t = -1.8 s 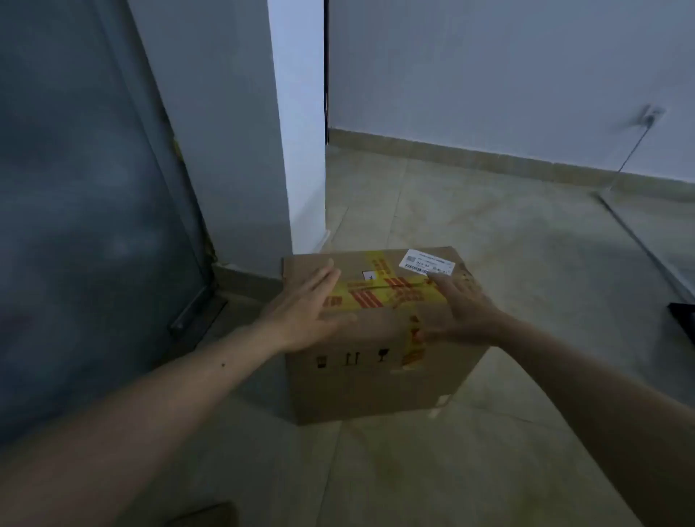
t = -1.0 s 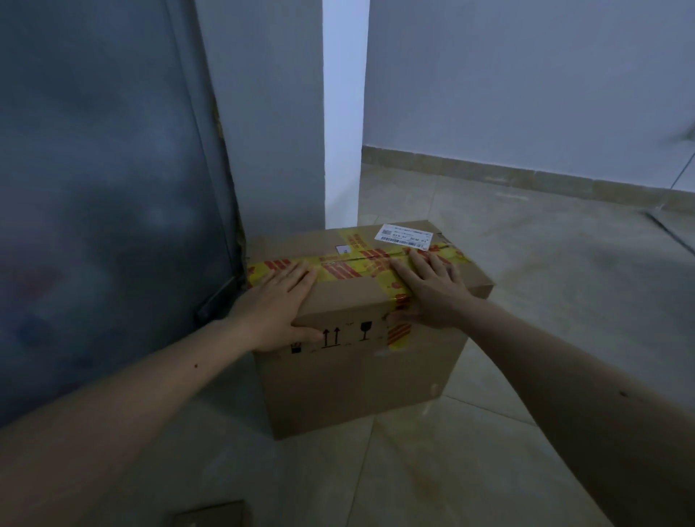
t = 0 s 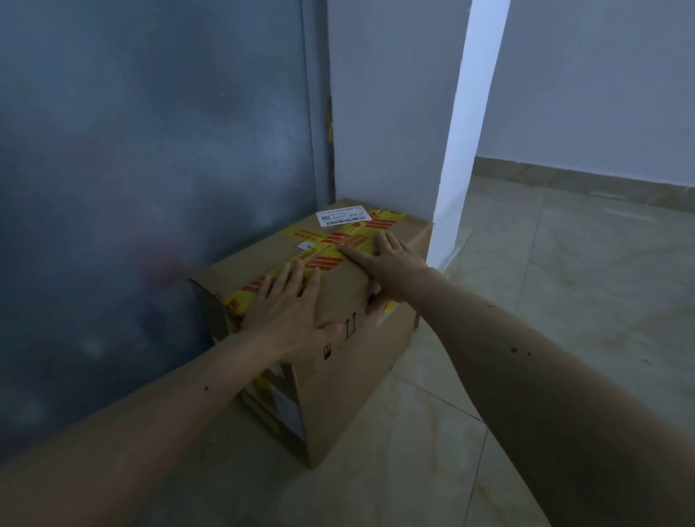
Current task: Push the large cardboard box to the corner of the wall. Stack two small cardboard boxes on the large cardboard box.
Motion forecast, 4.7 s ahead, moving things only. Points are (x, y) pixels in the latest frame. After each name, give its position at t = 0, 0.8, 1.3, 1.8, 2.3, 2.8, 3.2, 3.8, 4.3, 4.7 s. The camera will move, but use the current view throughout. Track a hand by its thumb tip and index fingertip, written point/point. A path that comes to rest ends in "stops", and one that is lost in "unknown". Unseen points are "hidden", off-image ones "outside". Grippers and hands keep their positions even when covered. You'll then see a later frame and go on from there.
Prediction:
large cardboard box with yellow tape: (315, 324) (322, 312) (321, 310) (313, 320) stops
small plain brown box: outside outside outside outside outside outside outside outside (427, 437) (392, 257)
small box with white label: hidden hidden hidden outside outside outside outside outside (518, 485) (475, 290)
left hand: (342, 321)/(318, 261) (364, 298)/(334, 253) (361, 301)/(333, 251) (378, 299)/(376, 253) outside/(346, 490) outside outside outside (409, 515)/(436, 400) (357, 311)/(398, 213)
right hand: (363, 313)/(341, 239) (380, 295)/(350, 230) (382, 299)/(369, 235) (388, 414)/(376, 329) outside outside outside outside outside/(525, 437) (463, 358)/(482, 233)

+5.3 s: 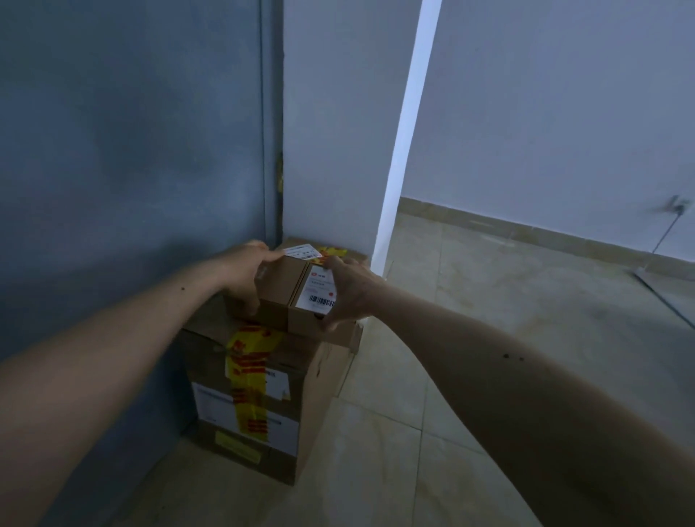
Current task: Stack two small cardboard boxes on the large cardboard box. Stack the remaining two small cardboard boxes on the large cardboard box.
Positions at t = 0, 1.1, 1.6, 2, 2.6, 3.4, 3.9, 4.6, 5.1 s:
small plain brown box: (271, 290) (268, 265) (270, 258) stops
small box with white label: (320, 301) (316, 275) (325, 270) stops
flat plain brown box: outside outside outside outside outside outside outside (288, 323) (231, 312)
small box with white label: outside outside outside outside outside outside outside (389, 360) (302, 334)
left hand: (256, 311)/(282, 249) (271, 284)/(290, 238) (314, 406)/(327, 321) outside/(354, 505) outside outside outside (307, 375)/(342, 295) (242, 339)/(287, 280)
right hand: (321, 328)/(323, 263) (304, 290)/(323, 246) (316, 413)/(330, 331) outside/(358, 521) outside outside outside (375, 384)/(379, 296) (296, 348)/(313, 294)

